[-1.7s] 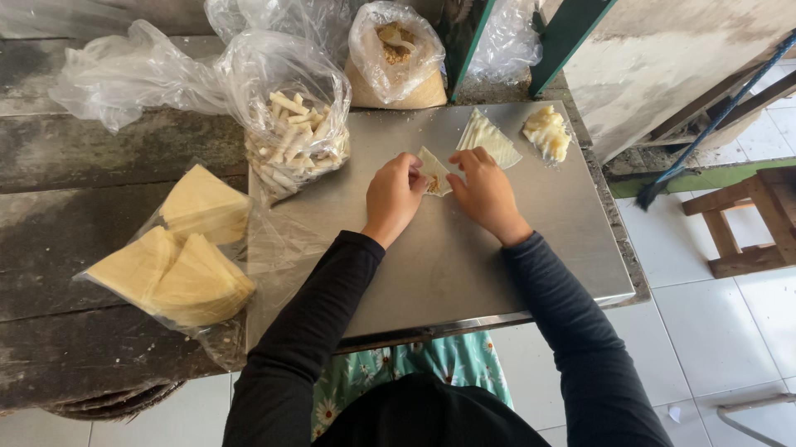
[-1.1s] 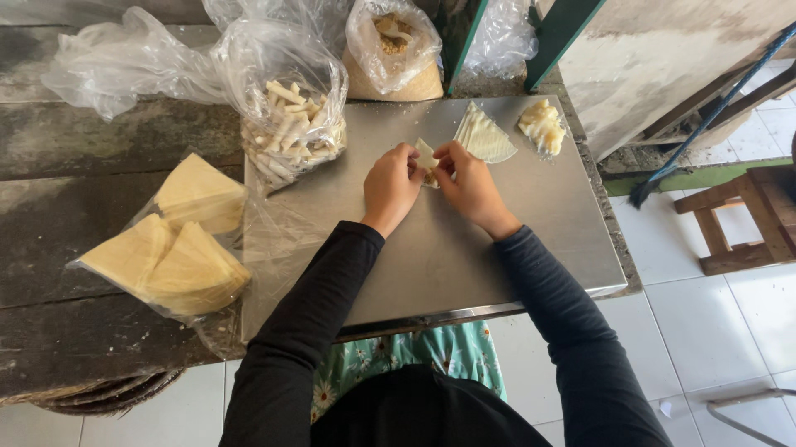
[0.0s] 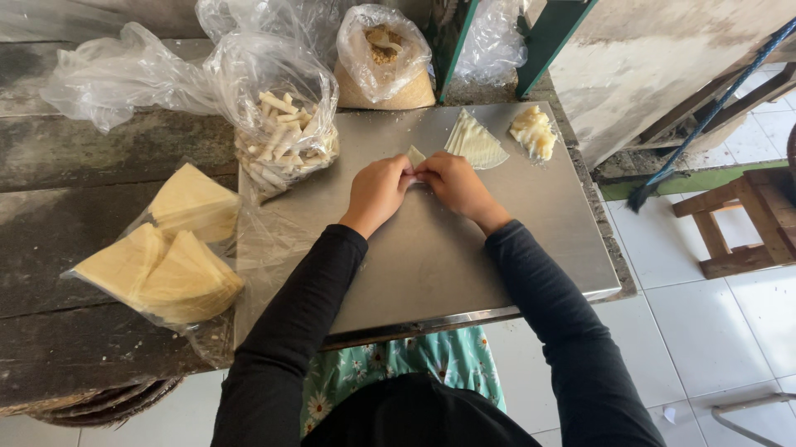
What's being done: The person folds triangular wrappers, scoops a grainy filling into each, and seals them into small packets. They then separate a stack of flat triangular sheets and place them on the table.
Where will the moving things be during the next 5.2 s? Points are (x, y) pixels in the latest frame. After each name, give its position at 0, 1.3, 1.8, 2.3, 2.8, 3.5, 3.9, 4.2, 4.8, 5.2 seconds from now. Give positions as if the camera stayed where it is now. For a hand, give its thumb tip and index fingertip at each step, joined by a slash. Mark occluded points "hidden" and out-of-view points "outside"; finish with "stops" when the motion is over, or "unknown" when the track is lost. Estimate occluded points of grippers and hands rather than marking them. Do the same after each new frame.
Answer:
triangular pastry wrapper: (415, 166) (416, 170) (418, 171) (417, 174) (415, 169) (412, 155) (417, 139) (337, 63) hidden hidden
triangular pastry wrapper: hidden hidden hidden hidden hidden hidden hidden hidden (480, 143) (501, 136)
left hand: (416, 176)/(408, 173) (417, 173)/(409, 175) (414, 177)/(408, 169) (413, 175)/(406, 175) (413, 168)/(407, 167) (403, 169)/(411, 155) (417, 140)/(410, 135) (331, 74)/(318, 80) (456, 169)/(463, 159) (479, 171)/(487, 162)
right hand: (420, 176)/(416, 171) (424, 175)/(426, 170) (423, 178)/(424, 165) (424, 175)/(430, 172) (421, 168)/(422, 163) (437, 170)/(415, 145) (456, 170)/(460, 152) (462, 165)/(465, 161) (489, 139)/(492, 134) (525, 113)/(528, 111)

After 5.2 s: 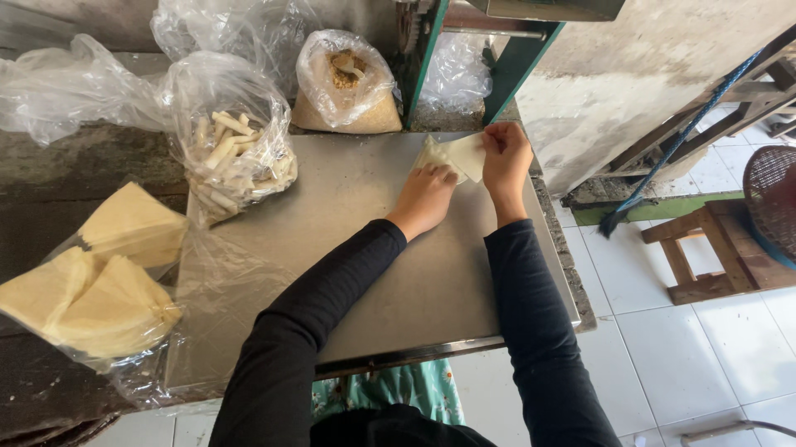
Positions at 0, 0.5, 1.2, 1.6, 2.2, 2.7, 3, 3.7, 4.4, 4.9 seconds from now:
triangular pastry wrapper: (465, 155) (392, 179) (385, 204) stops
small plastic spoon: (350, 66) (350, 66) (347, 71) (344, 56) (363, 58) (388, 155) (388, 192) (393, 209) (329, 63) (329, 63)
left hand: (445, 190)/(452, 180) (381, 157)/(392, 174) (365, 198)/(363, 195) (362, 193)/(362, 195) (365, 193)/(358, 199) (360, 202)/(359, 200) (359, 203)/(360, 199) (356, 196)/(359, 192) (365, 202)/(367, 189) (374, 201)/(367, 188)
right hand: (488, 132)/(490, 131) (401, 179)/(397, 173) (349, 80)/(363, 68) (352, 46)/(354, 41) (396, 49)/(385, 49) (436, 145)/(421, 146) (429, 188)/(418, 185) (436, 234)/(422, 223) (374, 68)/(385, 49) (403, 214)/(416, 206)

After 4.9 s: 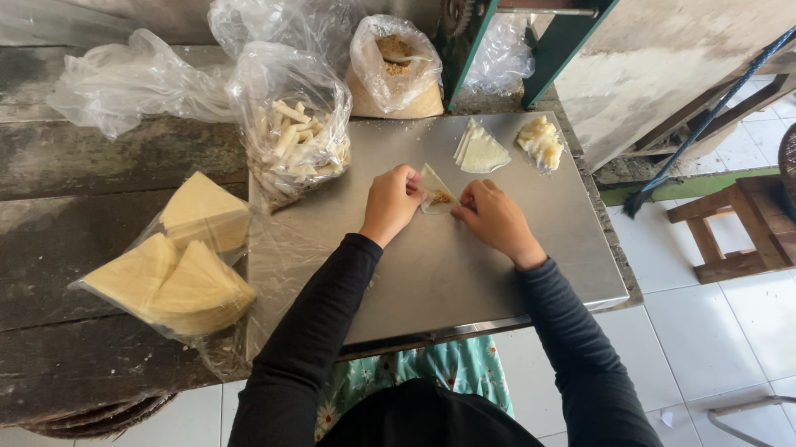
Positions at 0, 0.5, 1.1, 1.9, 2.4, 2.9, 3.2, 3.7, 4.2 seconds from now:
triangular pastry wrapper: (435, 191) (432, 191) (429, 189) (428, 187) (428, 181) (425, 181) (424, 181) (428, 181) (430, 169)
left hand: (425, 193)/(418, 180) (423, 192)/(418, 181) (421, 205)/(422, 193) (426, 191)/(418, 186) (425, 185)/(419, 185) (424, 183)/(417, 183) (424, 179)/(416, 179) (417, 180)/(412, 177) (432, 168)/(418, 164)
right hand: (456, 207)/(469, 199) (451, 198)/(456, 192) (436, 207)/(428, 197) (429, 192)/(437, 187) (432, 185)/(439, 183) (433, 183)/(436, 178) (431, 179)/(436, 172) (433, 177)/(440, 171) (453, 149)/(459, 154)

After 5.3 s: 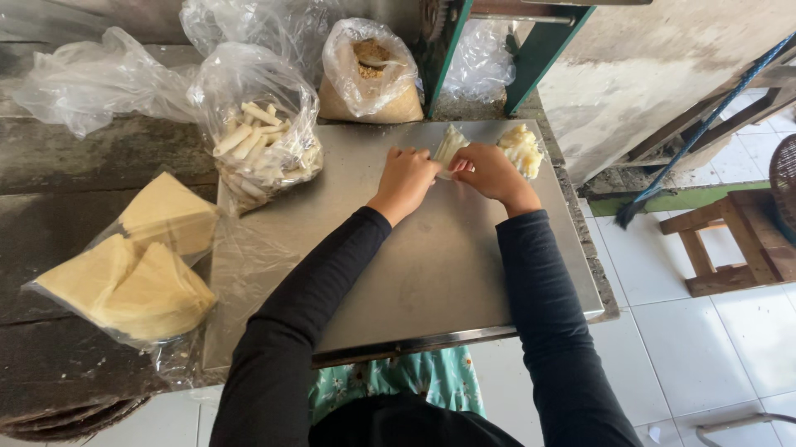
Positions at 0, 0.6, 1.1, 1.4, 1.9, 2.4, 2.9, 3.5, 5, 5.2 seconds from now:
triangular pastry wrapper: hidden (457, 157) (442, 152) (402, 195) (408, 195) (402, 190) stops
small plastic spoon: (377, 60) (377, 60) (377, 60) (377, 60) (388, 70) (378, 48) (376, 55) (404, 60) (439, 199) (443, 145)
left hand: (432, 179)/(433, 179) (436, 167)/(441, 159) (401, 163)/(405, 160) (388, 179)/(384, 181) (387, 192)/(384, 188) (389, 195)/(379, 189) (383, 190)/(378, 190) (381, 198)/(379, 192) (382, 194)/(379, 187) (381, 189)/(381, 184)
right hand: (454, 175)/(453, 168) (460, 155)/(466, 154) (447, 142)/(446, 137) (396, 183)/(397, 177) (401, 73)/(416, 70) (390, 48)/(393, 46) (389, 48)/(386, 47) (441, 57)/(430, 56) (467, 213)/(460, 205) (480, 157)/(469, 151)

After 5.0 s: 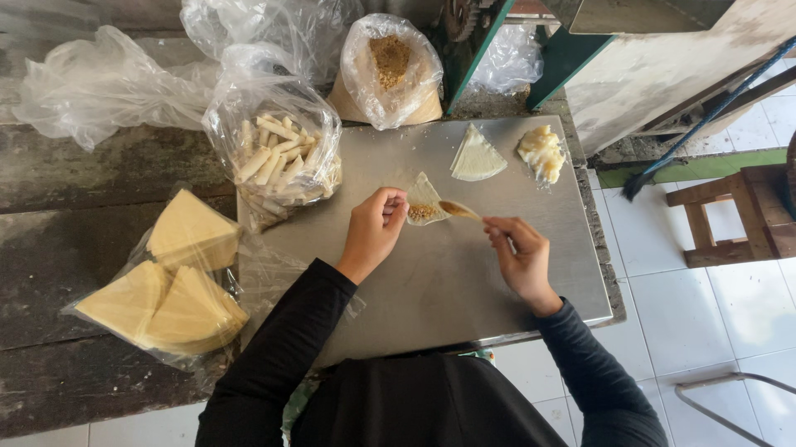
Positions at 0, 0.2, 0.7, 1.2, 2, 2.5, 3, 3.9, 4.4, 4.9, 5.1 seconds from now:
small plastic spoon: (465, 212) (472, 156) (388, 59) stops
left hand: (406, 206)/(402, 198) (405, 202)/(405, 196) (413, 211)/(410, 197) (419, 209)/(415, 209) (418, 217)/(416, 209) (411, 216)/(413, 212) (418, 209)/(412, 206) (414, 208)/(409, 207) (417, 196)/(410, 195) stops
right hand: (494, 230)/(488, 220) (512, 173)/(500, 165) (434, 133)/(447, 100) (446, 220)/(455, 209) (429, 216)/(430, 200) (426, 220)/(423, 205) (425, 216)/(422, 206) (425, 210)/(427, 204) (422, 198)/(433, 190) stops

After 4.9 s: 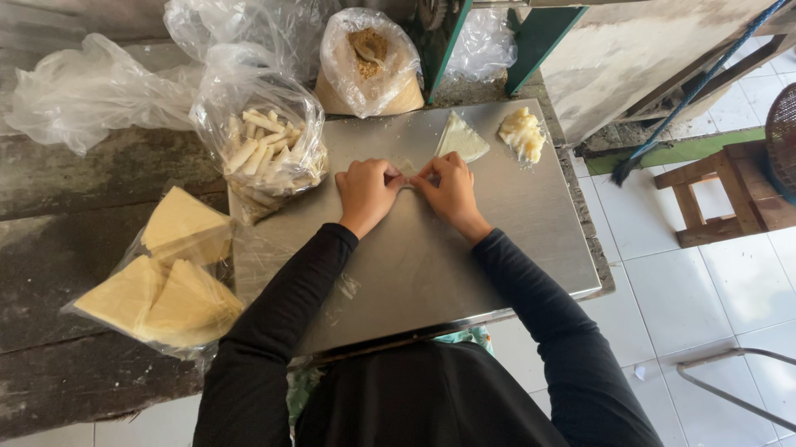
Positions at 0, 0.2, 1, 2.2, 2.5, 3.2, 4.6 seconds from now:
triangular pastry wrapper: (408, 180) (409, 180) (407, 156) hidden hidden hidden hidden
triangular pastry wrapper: hidden hidden hidden hidden (455, 141) (486, 133) (399, 185)
left hand: (402, 181)/(395, 181) (406, 183)/(401, 181) (399, 144)/(391, 130) (336, 130)/(322, 112) (430, 169)/(439, 168) (445, 158)/(431, 148) (380, 189)/(379, 176)
right hand: (414, 181)/(423, 180) (417, 184)/(420, 176) (411, 146)/(423, 136) (457, 157)/(450, 154) (466, 146)/(463, 139) (494, 128)/(495, 127) (414, 119)/(422, 100)

